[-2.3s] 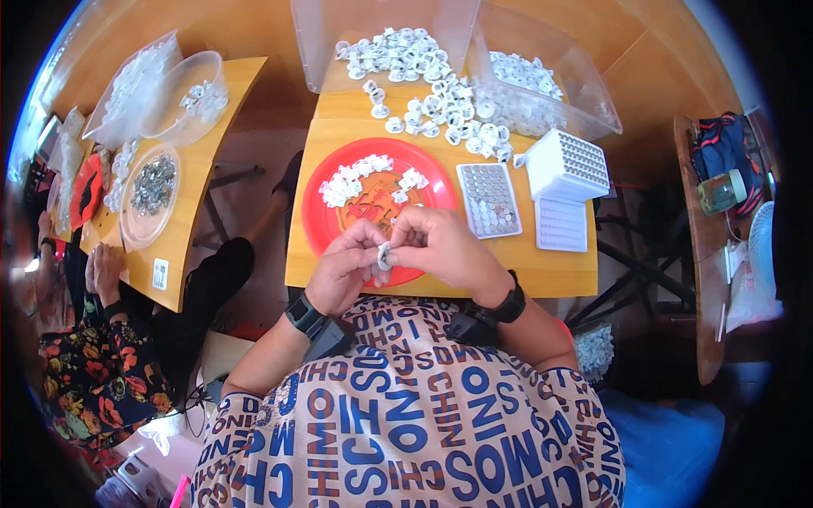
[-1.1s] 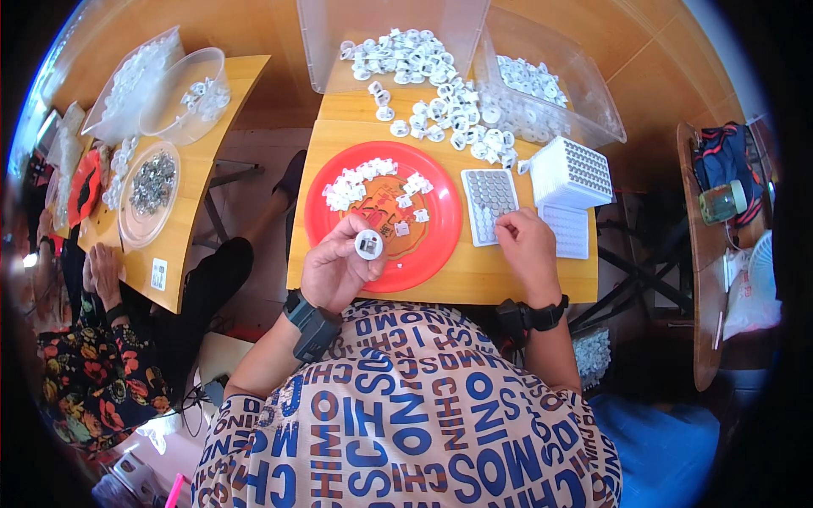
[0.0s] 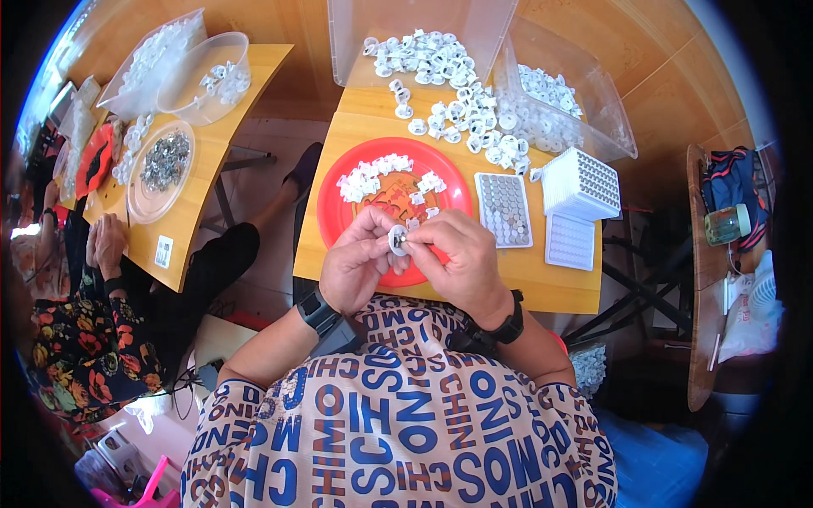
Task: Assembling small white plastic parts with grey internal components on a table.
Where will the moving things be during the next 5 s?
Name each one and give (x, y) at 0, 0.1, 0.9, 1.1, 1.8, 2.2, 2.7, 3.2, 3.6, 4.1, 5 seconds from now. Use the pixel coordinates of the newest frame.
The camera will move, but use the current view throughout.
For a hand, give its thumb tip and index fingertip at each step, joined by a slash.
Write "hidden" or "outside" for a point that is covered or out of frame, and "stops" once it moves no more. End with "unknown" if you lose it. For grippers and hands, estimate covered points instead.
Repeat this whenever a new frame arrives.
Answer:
right hand: (416, 242)/(419, 239) (416, 241)/(418, 239) (405, 243)/(410, 238) (405, 242)/(409, 241) (402, 240)/(405, 241) (403, 238)/(404, 238) (399, 238)/(401, 236) (396, 223)/(396, 228) (397, 220)/(397, 224) (401, 234)/(389, 223) (397, 238)/(393, 230)

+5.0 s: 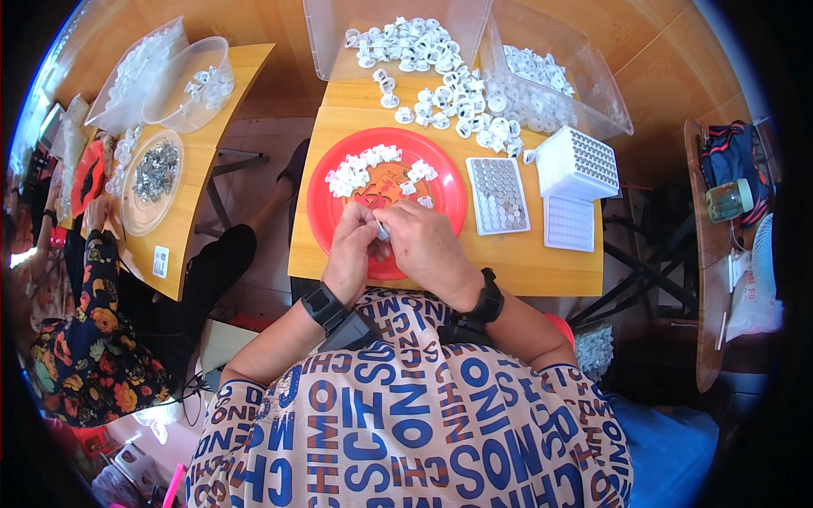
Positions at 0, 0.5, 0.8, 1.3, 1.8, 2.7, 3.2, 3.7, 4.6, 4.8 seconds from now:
round white plastic housing: (382, 231) (383, 233) (383, 234) (381, 231) (341, 212) (366, 224) (368, 229) (369, 231) (379, 239) (380, 239)
small white plastic cover: (426, 202) (426, 202) (426, 202) (426, 202) (424, 201) (393, 215) (391, 213) hidden hidden hidden
left hand: (372, 223)/(375, 222) (373, 225)/(375, 224) (372, 225)/(374, 226) (373, 220)/(373, 222) (330, 208)/(331, 207) (349, 217)/(358, 215) (348, 216)/(362, 224) (350, 215)/(365, 221) (364, 227)/(382, 219) (365, 227)/(383, 220)
right hand: (388, 230)/(385, 223) (392, 224)/(384, 223) (391, 226)/(384, 225) (392, 225)/(387, 221) (438, 213)/(435, 203) (400, 215)/(403, 214) (399, 211)/(396, 207) (398, 216)/(395, 214) stops

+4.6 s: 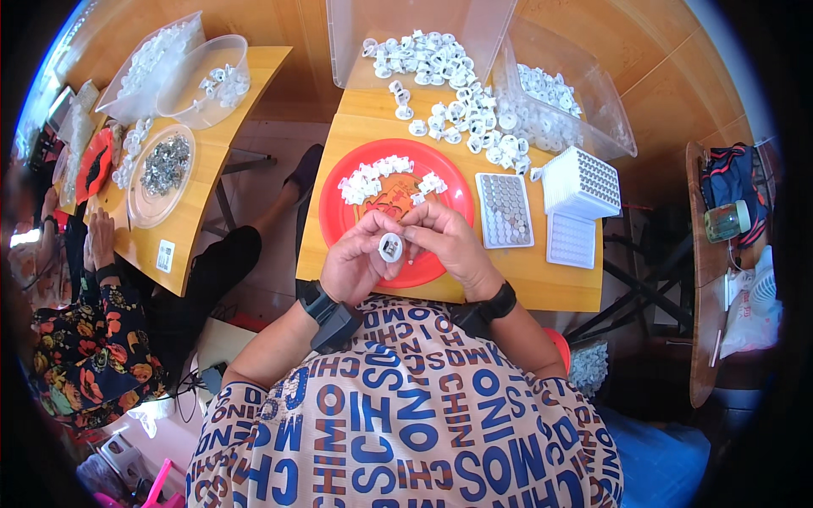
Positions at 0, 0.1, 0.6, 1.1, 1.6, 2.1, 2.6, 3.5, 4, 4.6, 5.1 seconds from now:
small white plastic cover: hidden hidden (395, 241) (394, 244) (399, 240) (394, 247) (393, 245) (401, 235) (400, 240) (410, 226) (408, 228)

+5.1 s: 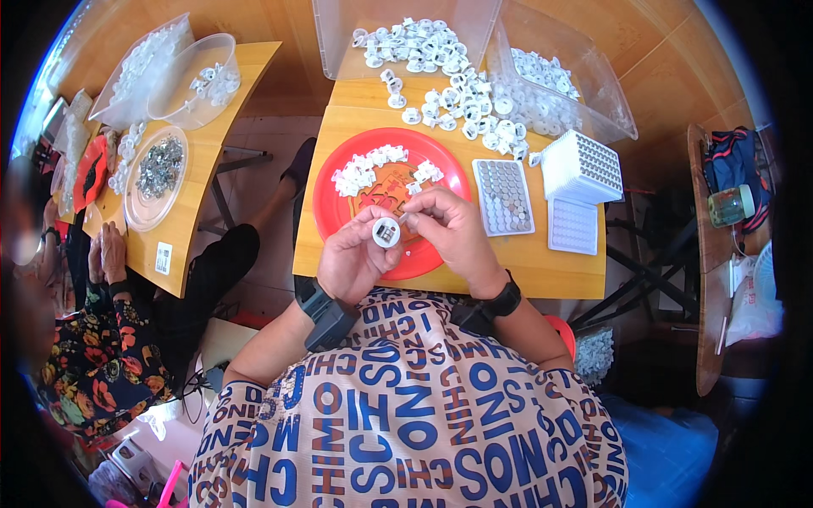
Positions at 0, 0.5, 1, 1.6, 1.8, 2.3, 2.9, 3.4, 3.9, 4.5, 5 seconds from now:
round white plastic housing: (386, 232) (386, 231) (386, 236) (384, 227) (386, 225) (386, 229) (389, 229) (387, 228) (386, 230) (402, 224) (399, 222)
small white plastic cover: (404, 218) (405, 216) (404, 226) (410, 218) (394, 222) (388, 230) (389, 230) (387, 229) (386, 232) (402, 219) (399, 219)
left hand: (371, 220)/(390, 213) (370, 218)/(388, 215) (374, 219)/(390, 222) (372, 216)/(387, 212) (370, 213)/(385, 208) (373, 217)/(380, 218) (378, 216)/(381, 217) (375, 216)/(380, 215) (376, 218)/(381, 216) (390, 226)/(402, 220) (390, 227)/(396, 218)
right hand: (411, 218)/(408, 211) (413, 217)/(407, 210) (414, 217)/(404, 212) (420, 214)/(416, 210) (406, 220)/(402, 215) (398, 228)/(397, 224) (397, 227)/(401, 224) (395, 230)/(402, 225) (392, 229)/(399, 226) (408, 221)/(412, 210) (401, 228)/(410, 220)

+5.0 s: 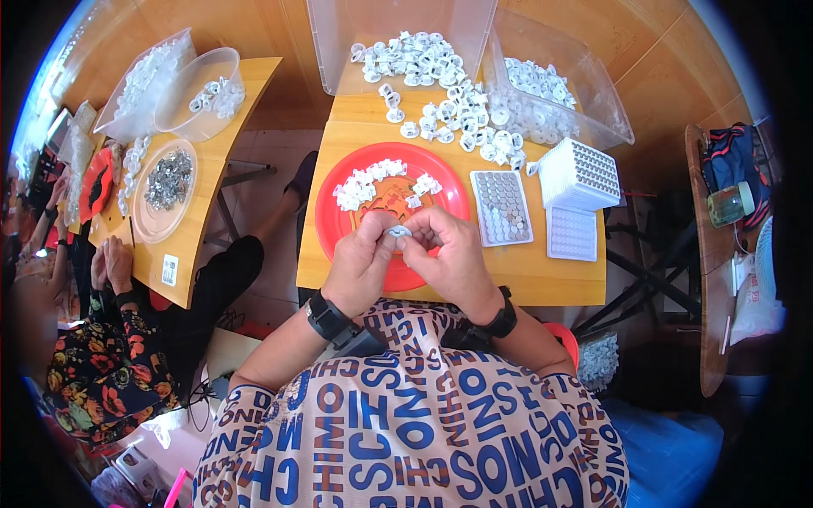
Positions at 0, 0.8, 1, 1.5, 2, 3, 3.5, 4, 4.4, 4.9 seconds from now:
round white plastic housing: (399, 234) (401, 233) (399, 233) (395, 229) (553, 71) hidden hidden hidden hidden hidden
round white plastic housing: hidden hidden hidden hidden hidden hidden (488, 150) (465, 143) (430, 200) (420, 207)
left hand: (390, 239)/(395, 230) (389, 238)/(395, 227) (387, 238)/(393, 227) (386, 233)/(392, 226) (352, 205)/(360, 200) (294, 206)/(305, 207) (319, 199)/(328, 200) (341, 195)/(354, 194) (419, 209)/(435, 179) (414, 225)/(425, 189)
right hand: (401, 239)/(409, 232) (404, 239)/(408, 231) (402, 239)/(409, 232) (402, 235)/(406, 227) (576, 101)/(584, 85) (493, 175)/(494, 173) (487, 156)/(493, 146) (479, 145)/(475, 138) (447, 193)/(420, 183) (429, 203)/(403, 188)

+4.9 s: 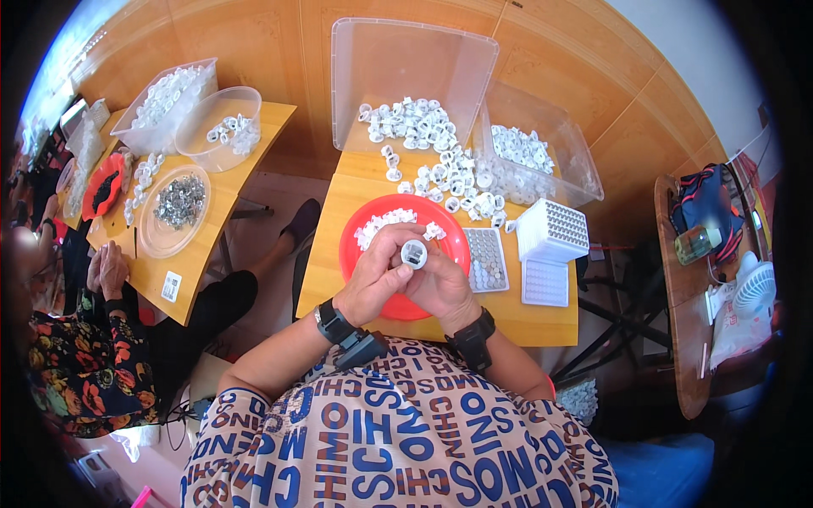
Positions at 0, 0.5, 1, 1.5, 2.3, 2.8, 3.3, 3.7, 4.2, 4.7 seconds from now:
round white plastic housing: (414, 254) (357, 242) (371, 261) (381, 262) (397, 272) (394, 273) (400, 287) (402, 299) (397, 290) (399, 288)
left hand: (410, 268)/(419, 240) (344, 244)/(361, 236) (355, 261)/(374, 255) (365, 258)/(384, 254) (382, 269)/(400, 262) (378, 264)/(396, 262) (388, 275)/(399, 278) (394, 282)/(404, 290) (388, 278)/(398, 285) (388, 274)/(398, 282)
right hand: (422, 251)/(401, 238) (472, 246)/(471, 244) (485, 261)/(488, 261) (487, 263)/(489, 264) (439, 276)/(440, 271) (410, 291)/(412, 287) (415, 290)/(417, 288) (412, 294)/(416, 289) (403, 289)/(405, 286) (410, 286)/(410, 282)

